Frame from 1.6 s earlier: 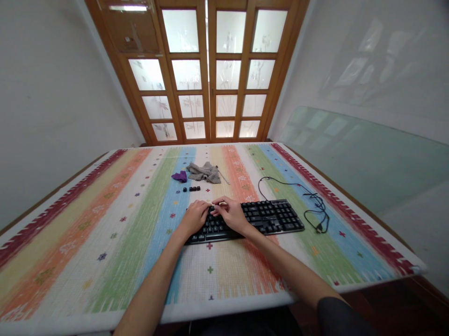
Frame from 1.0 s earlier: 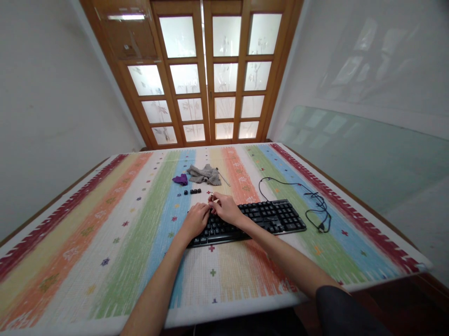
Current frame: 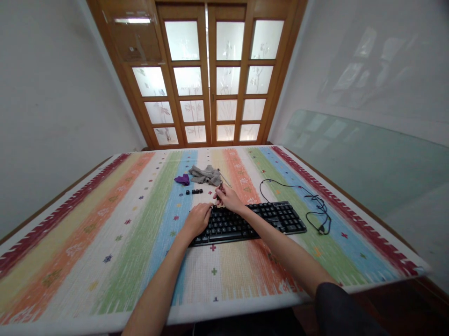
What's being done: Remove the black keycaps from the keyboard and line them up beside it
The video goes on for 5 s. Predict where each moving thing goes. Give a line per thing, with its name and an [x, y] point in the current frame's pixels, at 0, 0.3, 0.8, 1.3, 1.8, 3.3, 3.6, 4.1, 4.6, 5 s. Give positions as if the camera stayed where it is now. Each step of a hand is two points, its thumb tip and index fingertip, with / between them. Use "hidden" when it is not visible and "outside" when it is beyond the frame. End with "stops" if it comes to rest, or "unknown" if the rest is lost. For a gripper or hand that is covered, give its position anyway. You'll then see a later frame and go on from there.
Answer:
keycap puller: [219, 192] [220, 195] [232, 205] [244, 202] [248, 200] [249, 199] [249, 199] [248, 200] [247, 200] [244, 201]
black keycap: [215, 205] [214, 205] [223, 211] [226, 207] [206, 189] stops
left hand: [210, 210]/[215, 207] [214, 213]/[216, 201] [227, 219]/[226, 205] [227, 210]/[228, 207] [205, 192]/[208, 190] [201, 193]/[205, 184] [202, 193]/[206, 184] [203, 192]/[207, 185] [204, 192]/[207, 185] [212, 202]/[212, 197]
right hand: [215, 190]/[216, 193] [219, 195]/[218, 197] [237, 204]/[233, 205] [246, 201]/[241, 203] [250, 198]/[247, 200] [250, 198]/[247, 200] [250, 198]/[246, 200] [248, 199]/[245, 201] [247, 200]/[244, 201] [244, 203]/[239, 203]

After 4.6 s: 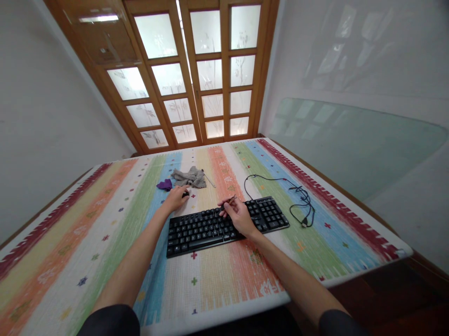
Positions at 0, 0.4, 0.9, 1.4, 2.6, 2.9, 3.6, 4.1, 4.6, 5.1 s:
keycap puller: [225, 203] [222, 204] [216, 206] [211, 206] [202, 203] [204, 199] [207, 193] [207, 198] [211, 210] [216, 213]
black keycap: hidden hidden hidden hidden hidden [203, 212] [205, 205] [201, 210] [204, 219] [209, 221]
left hand: [187, 197]/[191, 188] [193, 207]/[194, 201] [203, 223]/[205, 214] [203, 224]/[203, 211] [204, 225]/[204, 213] [203, 225]/[204, 213] [203, 224]/[204, 212] [203, 224]/[201, 207] [205, 224]/[203, 215] [210, 228]/[209, 217]
right hand: [224, 203]/[223, 204] [221, 206]/[219, 206] [214, 208]/[212, 207] [208, 206]/[207, 207] [198, 206]/[198, 208] [201, 202]/[200, 203] [203, 195]/[204, 198] [205, 196]/[206, 198] [211, 208]/[209, 210] [217, 213]/[215, 214]

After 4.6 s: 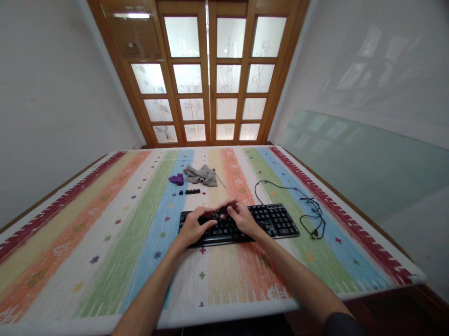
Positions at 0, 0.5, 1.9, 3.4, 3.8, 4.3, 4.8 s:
keycap puller: [225, 208] [230, 211] [231, 214] [233, 212] [235, 209] stops
black keycap: [216, 216] [220, 219] [222, 223] [222, 220] [221, 214] [206, 191] [204, 189]
left hand: [216, 221]/[215, 212] [221, 225]/[220, 215] [223, 228]/[221, 221] [222, 225]/[222, 221] [219, 217]/[219, 212] [205, 195]/[208, 195] [204, 192]/[206, 189]
right hand: [226, 206]/[222, 208] [232, 211]/[228, 212] [233, 214]/[230, 214] [233, 210]/[230, 212] [236, 207]/[233, 209] stops

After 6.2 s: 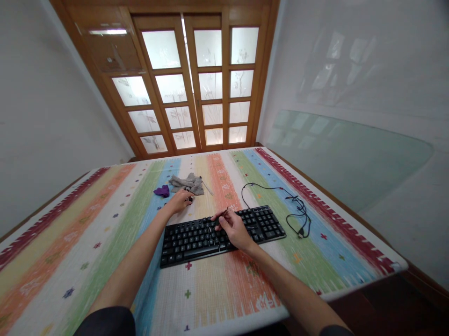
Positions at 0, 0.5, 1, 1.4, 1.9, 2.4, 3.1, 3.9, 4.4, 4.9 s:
keycap puller: [219, 216] [219, 215] [221, 211] [219, 213] [213, 215] [205, 214] [209, 201] [214, 213] [223, 216] [222, 217]
black keycap: hidden hidden hidden hidden hidden hidden [207, 212] [208, 221] [214, 222] [215, 220]
left hand: [190, 203]/[195, 198] [190, 203]/[195, 196] [201, 216]/[202, 204] [208, 229]/[205, 213] [208, 229]/[206, 216] [208, 230]/[206, 220] [208, 229]/[206, 217] [207, 229]/[209, 220] [215, 228]/[215, 220] [215, 224]/[218, 219]
right hand: [219, 217]/[216, 218] [218, 216]/[217, 218] [221, 213]/[217, 212] [217, 216]/[214, 214] [211, 218]/[207, 217] [202, 218]/[200, 220] [204, 201]/[205, 205] [214, 214]/[211, 214] [223, 216]/[217, 217] [223, 218]/[216, 217]

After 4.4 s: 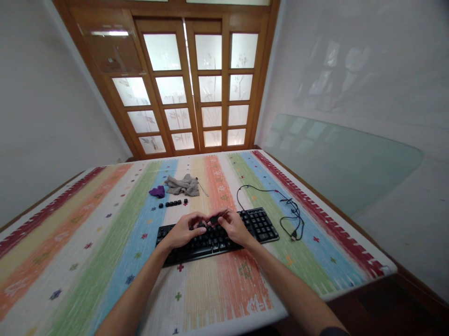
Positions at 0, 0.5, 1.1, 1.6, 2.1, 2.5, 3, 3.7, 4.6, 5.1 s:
black keycap: [208, 223] [209, 220] [195, 209] [191, 199] stops
left hand: [208, 229]/[209, 222] [208, 225]/[212, 220] [195, 212]/[196, 208] [190, 203]/[192, 202] [189, 203]/[192, 199] [188, 203]/[192, 195] [187, 203]/[192, 195] [189, 204]/[194, 196] [209, 197]/[213, 195] [199, 227]/[201, 220]

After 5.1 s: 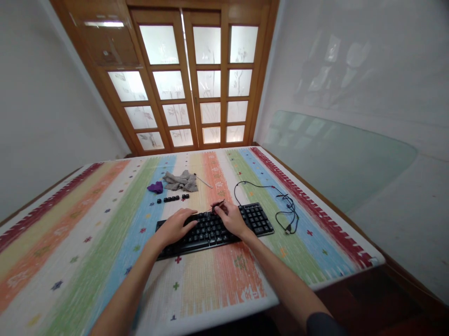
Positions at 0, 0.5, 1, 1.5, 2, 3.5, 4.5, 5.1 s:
keycap puller: [217, 204] [209, 206] [202, 207] [202, 203] [206, 195] [214, 211] [217, 205] [219, 204]
black keycap: hidden hidden hidden [201, 216] [204, 208] [203, 217] [201, 214] [201, 207]
left hand: [197, 221]/[199, 215] [196, 227]/[199, 220] [198, 229]/[201, 221] [197, 229]/[201, 221] [198, 229]/[202, 221] [200, 223]/[199, 215] [201, 218]/[200, 214] [201, 210]/[202, 208]
right hand: [214, 208]/[212, 208] [207, 210]/[205, 209] [201, 212]/[198, 213] [202, 207]/[198, 208] [202, 199]/[202, 200] [215, 211]/[211, 210] [218, 204]/[216, 205] [219, 202]/[219, 202]

